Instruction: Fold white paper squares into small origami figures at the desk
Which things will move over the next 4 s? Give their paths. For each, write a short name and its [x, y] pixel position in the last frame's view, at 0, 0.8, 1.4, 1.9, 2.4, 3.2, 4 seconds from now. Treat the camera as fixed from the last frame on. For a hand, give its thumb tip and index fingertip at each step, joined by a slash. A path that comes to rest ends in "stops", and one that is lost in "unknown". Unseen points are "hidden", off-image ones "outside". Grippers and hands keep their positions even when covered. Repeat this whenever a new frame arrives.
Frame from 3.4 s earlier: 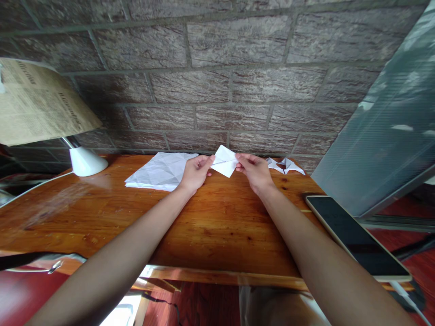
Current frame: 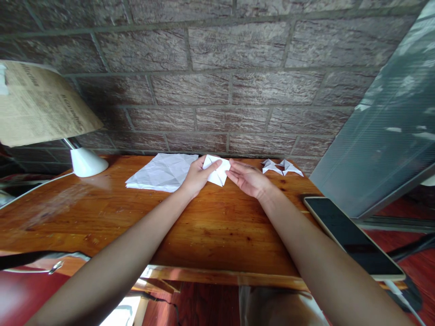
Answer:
left hand: [223, 161]/[220, 160] [217, 154]/[217, 162] [223, 161]/[223, 165] [222, 160]/[224, 170] [226, 160]/[230, 165] [225, 163]/[226, 157] [220, 160]/[222, 161]
right hand: [228, 161]/[230, 160] [227, 160]/[230, 161] [225, 162]/[229, 159] [222, 164]/[226, 160] [224, 163]/[223, 157] [227, 161]/[221, 156] [222, 162]/[220, 159]

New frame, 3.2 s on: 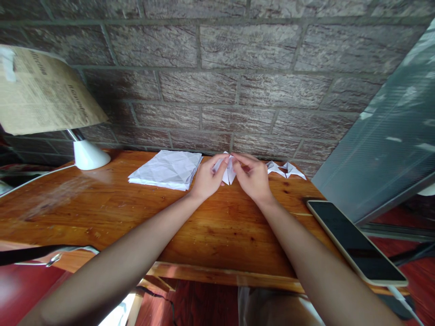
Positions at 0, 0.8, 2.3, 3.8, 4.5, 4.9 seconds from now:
right hand: [233, 160]/[226, 155] [228, 161]/[225, 158] [226, 160]/[225, 162] stops

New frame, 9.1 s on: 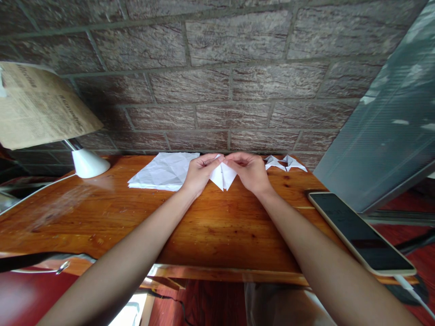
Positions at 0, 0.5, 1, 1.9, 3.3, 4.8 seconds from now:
partly folded white origami paper: [223, 174] [221, 170] [222, 169] [221, 169] [224, 177] [226, 162]
right hand: [223, 159]/[224, 160] [221, 160]/[220, 161] [218, 165]/[223, 166] [220, 163]/[223, 167] [217, 169]/[226, 163] [232, 152]/[234, 161]

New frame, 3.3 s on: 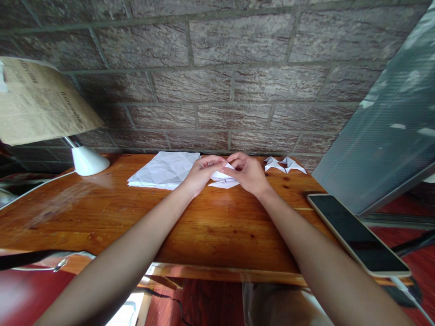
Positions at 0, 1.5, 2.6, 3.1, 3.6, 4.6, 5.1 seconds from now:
partly folded white origami paper: [224, 177] [226, 162] [229, 161] [228, 165] [225, 167] [225, 169] [229, 163]
left hand: [229, 164]/[226, 162] [228, 164]/[225, 158] [225, 171]/[231, 161] [224, 166]/[221, 162] [220, 162]/[216, 158] [225, 167]/[224, 162] [225, 173]/[231, 171]
right hand: [218, 169]/[226, 164] [232, 153]/[234, 162] [236, 160]/[236, 151] [234, 165]/[235, 157] [228, 172]/[228, 166] [225, 175]/[227, 171] [232, 171]/[230, 157]

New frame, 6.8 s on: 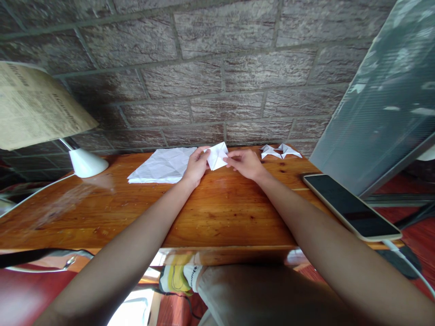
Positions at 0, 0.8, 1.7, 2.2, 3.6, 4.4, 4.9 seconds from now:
partly folded white origami paper: [217, 156] [217, 153] [217, 152] [219, 157] [221, 165] stops
left hand: [213, 148]/[211, 149] [220, 155]/[214, 151] [218, 154]/[209, 145] [223, 160]/[214, 144] [223, 155]/[220, 152] [222, 157]/[220, 149] [222, 155]/[221, 154]
right hand: [221, 158]/[222, 161] [225, 162]/[223, 156] [224, 156]/[225, 154] [227, 154]/[226, 153] [221, 160]/[221, 157] [223, 150]/[224, 153] [221, 155]/[222, 156]

